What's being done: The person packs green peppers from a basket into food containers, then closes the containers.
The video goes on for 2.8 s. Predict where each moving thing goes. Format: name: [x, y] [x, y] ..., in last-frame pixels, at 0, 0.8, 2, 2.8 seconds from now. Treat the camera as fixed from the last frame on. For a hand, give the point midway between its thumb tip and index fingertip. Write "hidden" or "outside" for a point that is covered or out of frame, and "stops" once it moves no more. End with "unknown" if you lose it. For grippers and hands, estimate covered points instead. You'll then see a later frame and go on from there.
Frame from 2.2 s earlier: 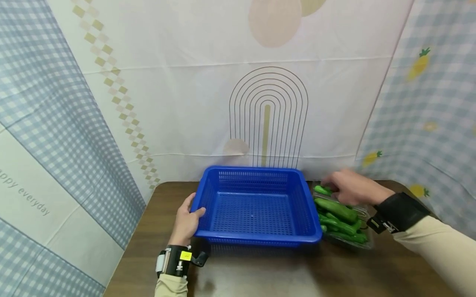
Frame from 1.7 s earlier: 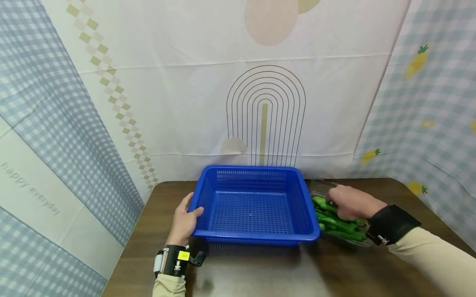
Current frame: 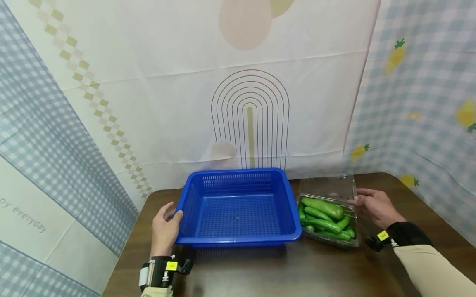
clear plastic clamshell container: [328, 214] [339, 221] stops
right hand: [358, 195] [368, 210] [375, 219] [372, 230]

